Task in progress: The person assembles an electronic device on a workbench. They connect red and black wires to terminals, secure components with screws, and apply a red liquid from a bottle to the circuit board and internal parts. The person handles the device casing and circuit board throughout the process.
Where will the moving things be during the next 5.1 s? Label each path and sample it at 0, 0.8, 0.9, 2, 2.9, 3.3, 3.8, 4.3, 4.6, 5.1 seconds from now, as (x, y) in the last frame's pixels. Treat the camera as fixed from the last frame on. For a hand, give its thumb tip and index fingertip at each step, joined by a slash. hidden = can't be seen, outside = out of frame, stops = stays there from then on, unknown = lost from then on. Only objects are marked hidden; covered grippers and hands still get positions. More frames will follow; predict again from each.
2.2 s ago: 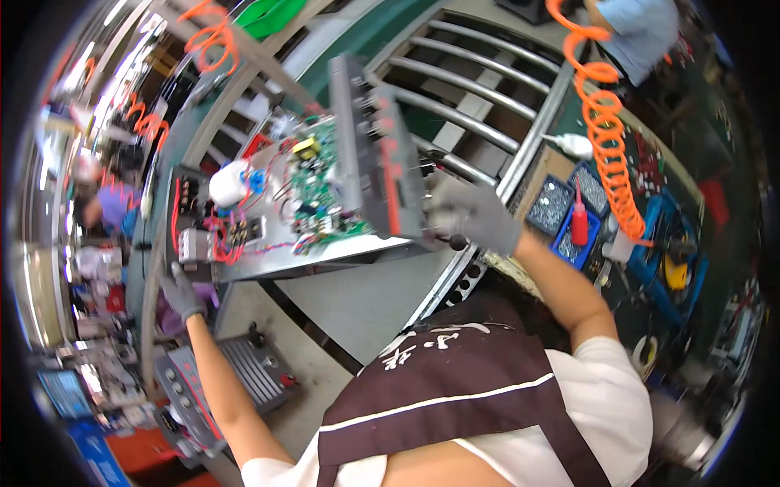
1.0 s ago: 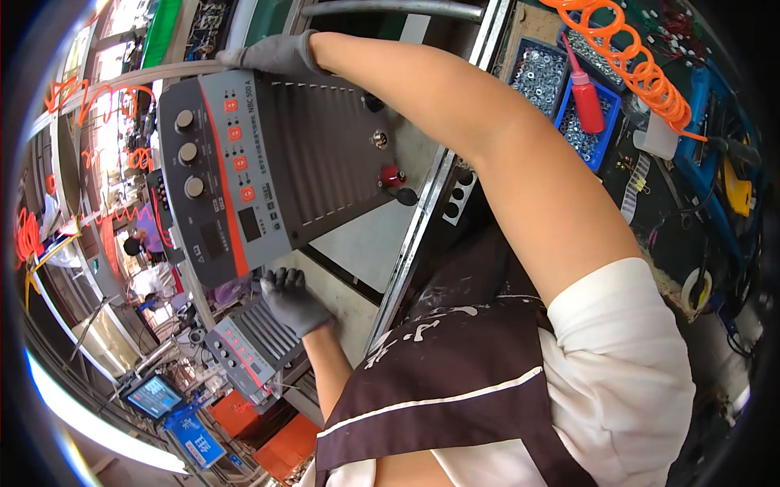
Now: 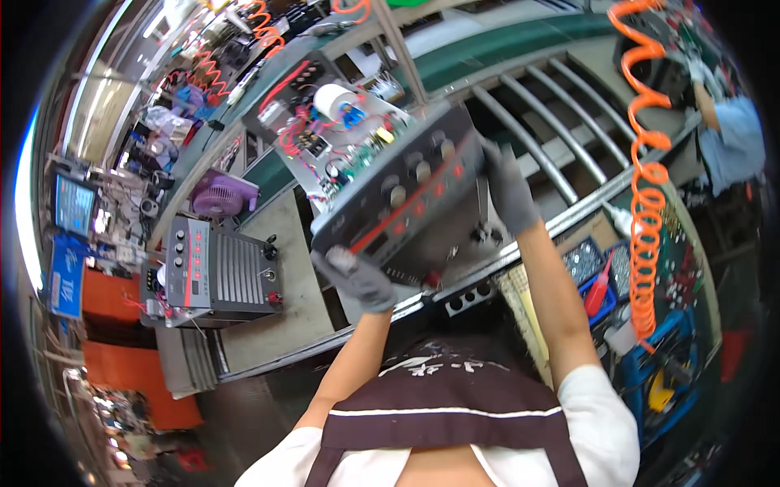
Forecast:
open gray welding machine chassis: (384, 183) (334, 154) (334, 154) (335, 157) (380, 143) (402, 126) (385, 85) (405, 78) (400, 76) (395, 82)
left hand: (322, 247)/(321, 238) (226, 187)/(213, 183) (223, 186)/(210, 180) (400, 153)/(395, 154) (455, 136)/(452, 137) (445, 175)/(445, 167) (406, 177)/(396, 167) (398, 172)/(395, 163) (400, 179)/(396, 167) (410, 177)/(397, 174)
right hand: (503, 142)/(465, 134) (363, 254)/(353, 225) (370, 228)/(362, 205) (338, 233)/(340, 227) (354, 223)/(356, 223) (499, 104)/(496, 102) (499, 100)/(488, 107) (485, 109)/(485, 97) (479, 107)/(478, 100) (487, 85)/(485, 83)

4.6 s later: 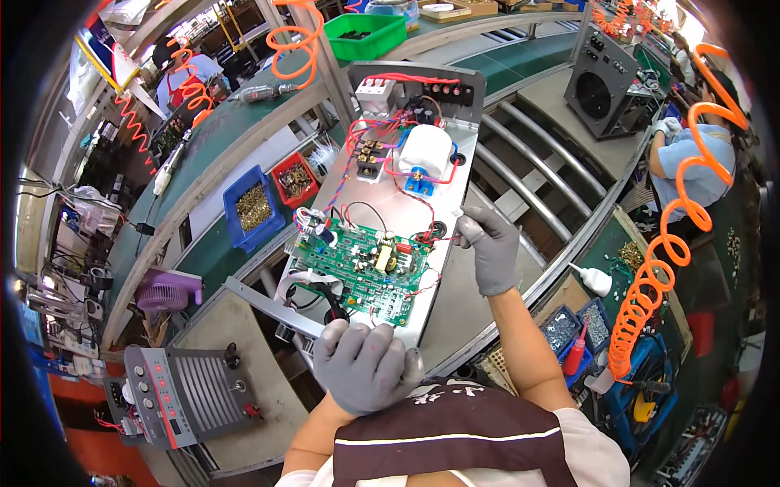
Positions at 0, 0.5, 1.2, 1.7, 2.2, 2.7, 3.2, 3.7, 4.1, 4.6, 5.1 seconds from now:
open gray welding machine chassis: (378, 209) (370, 215) (359, 217) (352, 217) (379, 209) (400, 207) (385, 210) (367, 210) stops
right hand: (463, 223)/(460, 213) (474, 198)/(469, 190) (436, 235)/(439, 231) (415, 229)/(425, 222) (442, 208)/(436, 200) (449, 189)/(442, 198) (429, 220)/(432, 217) (426, 231)/(430, 228) (454, 195)/(447, 198) (453, 207)/(448, 192) (416, 216)/(413, 192)

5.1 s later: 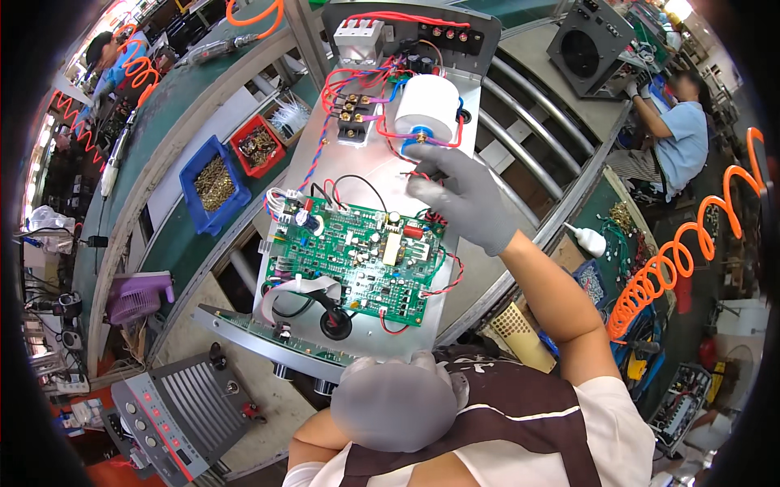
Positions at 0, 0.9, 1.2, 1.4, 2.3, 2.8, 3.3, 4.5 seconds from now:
open gray welding machine chassis: (369, 191) (381, 191) (405, 255) (427, 265) (434, 306) (447, 342) (427, 373) (426, 367)
red squeeze bottle with nozzle: (575, 321) (575, 321) (575, 321) (575, 321) (573, 311) (591, 333) (465, 449) (421, 425)
left hand: (441, 373)/(431, 368) (394, 355)/(401, 355) (344, 418)/(344, 404) (327, 429)/(321, 417) (333, 418)/(341, 414) (364, 446)/(330, 413) (361, 444)/(340, 414) (360, 440)/(345, 416)
right hand: (421, 188)/(413, 157) (442, 133)/(440, 133) (469, 206)/(466, 202) (481, 243)/(478, 229) (557, 318)/(580, 303) (580, 331)/(589, 315) (451, 425)/(481, 413) (420, 417)/(428, 421)

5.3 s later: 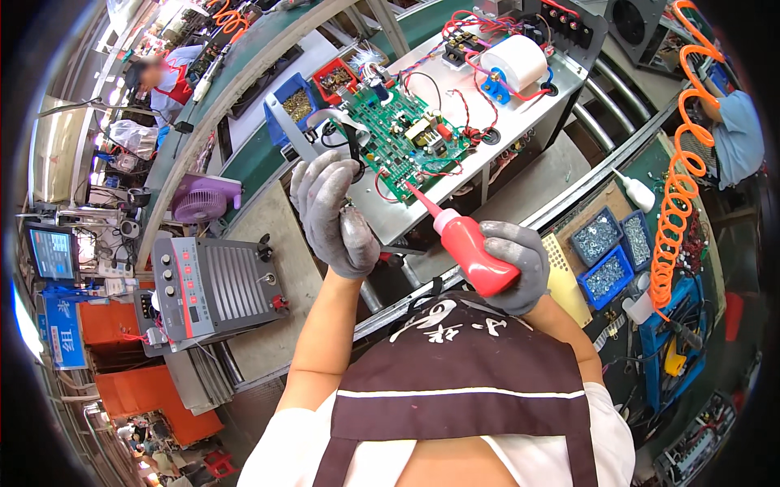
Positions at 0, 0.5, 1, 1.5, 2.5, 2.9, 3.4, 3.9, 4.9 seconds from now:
open gray welding machine chassis: (439, 116) (444, 114) (456, 116) (453, 162) (412, 210) (388, 183) (404, 187) (410, 187) (411, 158)
red squeeze bottle with nozzle: (472, 250) (479, 254) (541, 220) (502, 236) (470, 246) (481, 245) (452, 229) (458, 235) (500, 220)
left hand: (354, 215)/(345, 167) (351, 215)/(346, 167) (347, 213)/(337, 169) (342, 206)/(334, 169) (340, 195)/(339, 171) (311, 203)/(293, 156) (328, 215)/(319, 176) (329, 215)/(313, 174) (302, 224)/(290, 187)
right hand: (458, 263)/(490, 241) (458, 265)/(498, 249) (538, 226)/(545, 211) (503, 230)/(502, 229) (458, 235)/(473, 234) (485, 243)/(483, 240) (443, 229)/(457, 225) (448, 234)/(464, 232) (489, 217)/(495, 220)

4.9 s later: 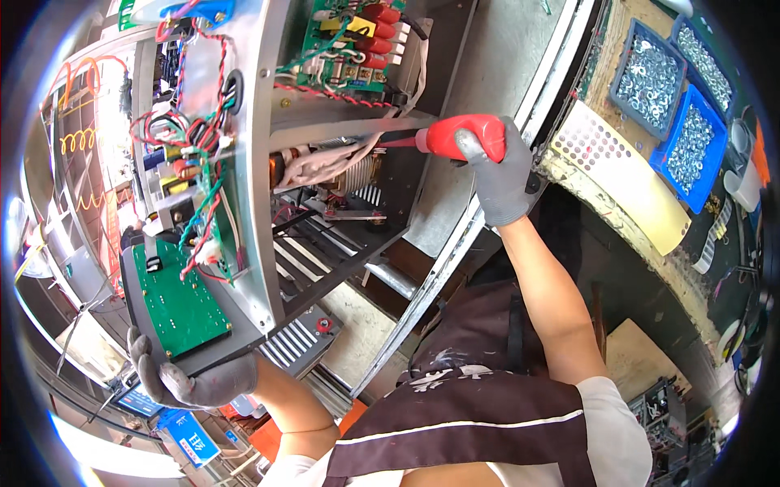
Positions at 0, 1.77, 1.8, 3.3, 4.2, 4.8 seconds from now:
open gray welding machine chassis: (262, 158) (232, 106) (229, 106) (204, 101) (207, 100) (207, 95)
red squeeze bottle with nozzle: (461, 138) (424, 58) (423, 56) outside outside outside
left hand: (167, 375)/(140, 353) (186, 364)/(164, 344) (186, 364)/(164, 343) (191, 353)/(167, 332) stops
right hand: (456, 132)/(475, 128) (412, 82)/outside (409, 79)/outside (390, 21)/outside outside outside

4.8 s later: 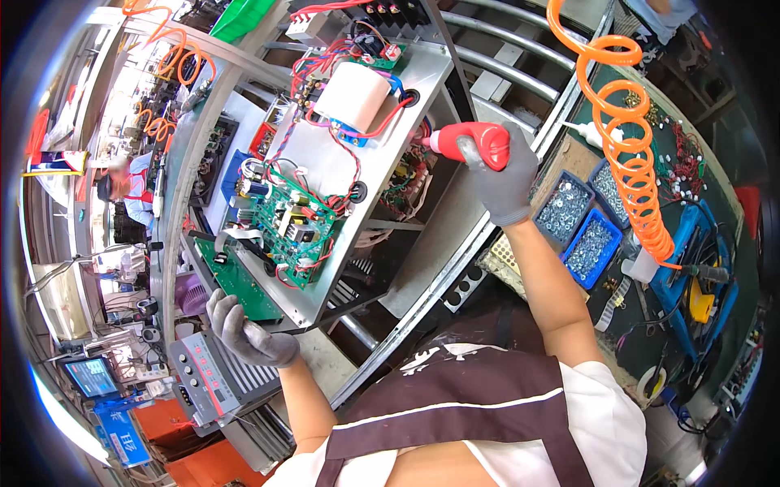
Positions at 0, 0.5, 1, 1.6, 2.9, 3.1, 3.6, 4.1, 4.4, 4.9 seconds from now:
open gray welding machine chassis: (329, 174) (335, 174) (326, 173) (328, 172) (333, 183) (333, 177) (332, 180) (313, 173) (319, 179) (313, 151)
red squeeze bottle with nozzle: (469, 144) (487, 137) (537, 156) (510, 113) (595, 213) (609, 205) (625, 188) hidden hidden hidden
left hand: (250, 326)/(240, 308) (247, 329)/(239, 310) (246, 330)/(237, 316) (254, 319)/(243, 306) (242, 318)/(236, 303) (243, 311)/(238, 298) (245, 317)/(238, 300) (252, 315)/(245, 302) (264, 307)/(260, 298) (221, 244)/(208, 227)
right hand: (457, 141)/(484, 132) (483, 131)/(500, 126) (559, 140)/(537, 141) (524, 111)/(521, 105) (590, 224)/(598, 205) (603, 222)/(616, 203) (623, 208)/(631, 185) (498, 100)/(493, 60) (473, 59)/(469, 46) (494, 77)/(500, 62)

